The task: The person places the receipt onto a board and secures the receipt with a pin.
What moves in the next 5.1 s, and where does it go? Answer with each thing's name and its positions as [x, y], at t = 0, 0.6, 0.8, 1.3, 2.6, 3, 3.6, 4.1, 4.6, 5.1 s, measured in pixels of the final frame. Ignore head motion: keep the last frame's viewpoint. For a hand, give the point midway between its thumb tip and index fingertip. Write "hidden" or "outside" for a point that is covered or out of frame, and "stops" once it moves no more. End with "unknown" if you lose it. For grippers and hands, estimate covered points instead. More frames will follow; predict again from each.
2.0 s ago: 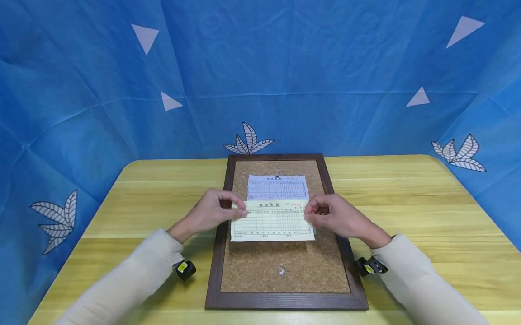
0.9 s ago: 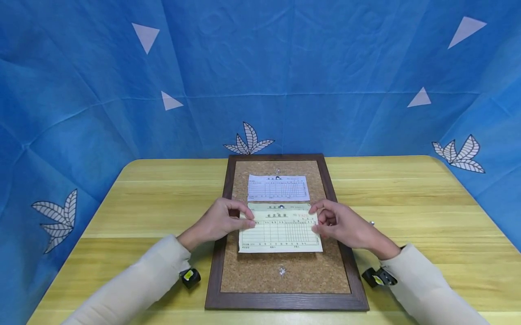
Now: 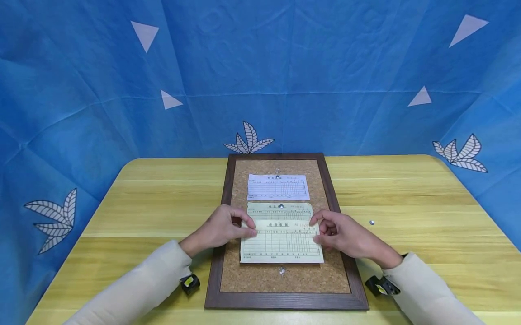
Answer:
pale yellow receipt: [281, 241] [282, 247] [282, 248] [283, 253] [284, 259] stops
left hand: [258, 231] [258, 237] [257, 239] [257, 243] [256, 251] [257, 251] [256, 251] [254, 251] [252, 255] [252, 254]
right hand: [313, 232] [313, 238] [313, 240] [315, 246] unknown

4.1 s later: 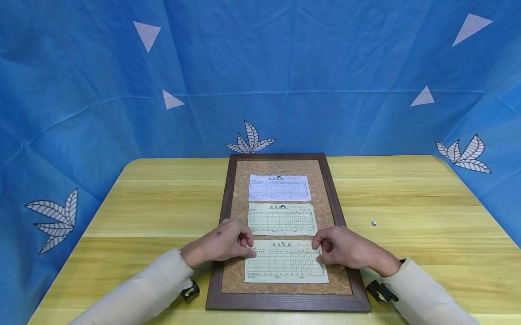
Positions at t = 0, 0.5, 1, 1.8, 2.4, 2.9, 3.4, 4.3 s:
right hand: [315, 255] [318, 254] [320, 253] [342, 235] [361, 229] [376, 221] [376, 222] [373, 225]

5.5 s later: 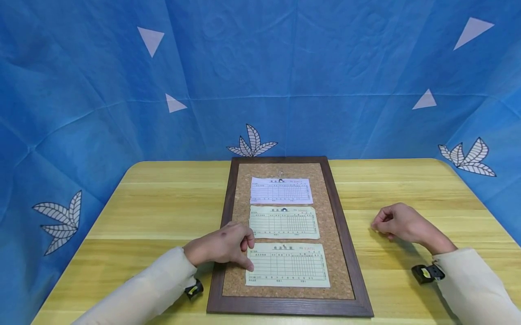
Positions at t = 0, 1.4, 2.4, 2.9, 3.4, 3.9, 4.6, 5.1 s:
silver thumbtack: [372, 227] [351, 226] [340, 228] [334, 228] [326, 229] [317, 230] [304, 232] [294, 239]
right hand: [373, 227] [350, 226] [339, 227] [334, 226] [325, 227] [318, 229] [305, 231] [295, 238]

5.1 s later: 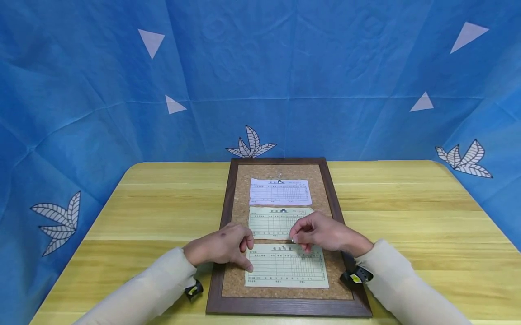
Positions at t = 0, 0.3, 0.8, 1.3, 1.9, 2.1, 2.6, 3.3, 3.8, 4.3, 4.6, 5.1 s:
silver thumbtack: [293, 240] [287, 245] [283, 247] stops
right hand: [294, 239] [288, 244] [285, 244] stops

